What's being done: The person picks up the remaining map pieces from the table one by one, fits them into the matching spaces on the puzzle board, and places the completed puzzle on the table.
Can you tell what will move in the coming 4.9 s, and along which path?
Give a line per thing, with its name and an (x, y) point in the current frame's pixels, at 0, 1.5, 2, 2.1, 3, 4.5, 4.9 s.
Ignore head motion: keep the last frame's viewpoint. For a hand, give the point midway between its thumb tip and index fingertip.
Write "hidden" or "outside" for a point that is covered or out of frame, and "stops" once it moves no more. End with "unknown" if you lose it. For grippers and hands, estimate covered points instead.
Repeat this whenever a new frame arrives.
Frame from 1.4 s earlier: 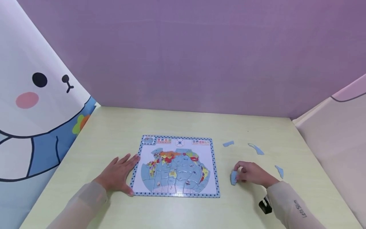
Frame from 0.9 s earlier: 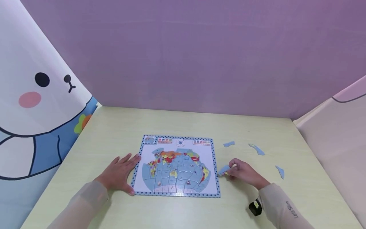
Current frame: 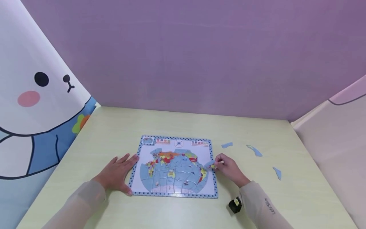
blue curved map puzzle piece: (209, 165) (178, 158) (173, 156) (173, 155) (158, 155) (144, 157) (144, 158)
right hand: (215, 163) (183, 157) (176, 156) (175, 155) (161, 154) (147, 155) (147, 156)

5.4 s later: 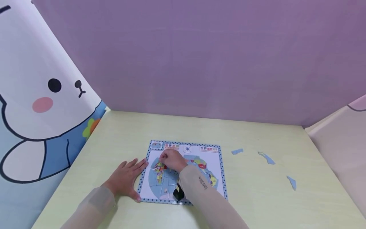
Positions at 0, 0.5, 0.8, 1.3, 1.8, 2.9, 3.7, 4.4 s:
right hand: (158, 161) (159, 162) (158, 162) (158, 162) (158, 163) (181, 153) (221, 153) (238, 153)

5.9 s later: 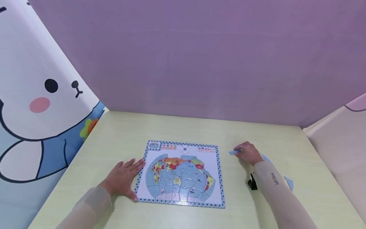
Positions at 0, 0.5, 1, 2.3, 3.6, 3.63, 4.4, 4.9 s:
short blue rectangular puzzle piece: (235, 152) (235, 153) (234, 154) (227, 155) (211, 148) (211, 149) (194, 149) (183, 151)
right hand: (234, 154) (235, 154) (234, 156) (229, 156) (213, 148) (212, 148) (195, 148) (184, 150)

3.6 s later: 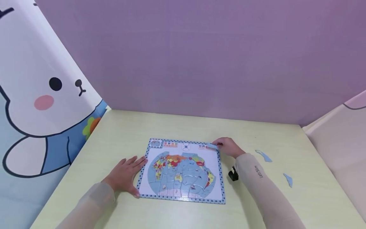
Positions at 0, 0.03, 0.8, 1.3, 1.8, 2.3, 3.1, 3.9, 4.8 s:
short blue rectangular puzzle piece: (212, 146) (212, 146) (195, 147) (184, 149) (176, 151) stops
right hand: (214, 146) (213, 146) (196, 146) (185, 148) (176, 150) (176, 152) (175, 154) (174, 155) (190, 153)

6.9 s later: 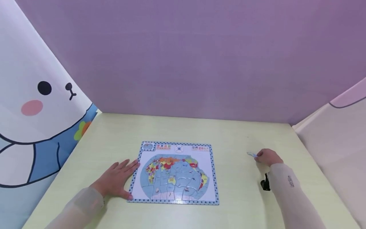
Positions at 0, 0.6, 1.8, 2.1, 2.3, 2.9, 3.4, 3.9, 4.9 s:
long blue notched puzzle piece: (256, 156) (253, 163) (235, 162) (228, 160) (223, 159) (209, 158) (204, 159) (200, 161) (200, 159)
right hand: (256, 159) (254, 163) (235, 160) (229, 160) (223, 159) (211, 157) (204, 158) (201, 160) (200, 158)

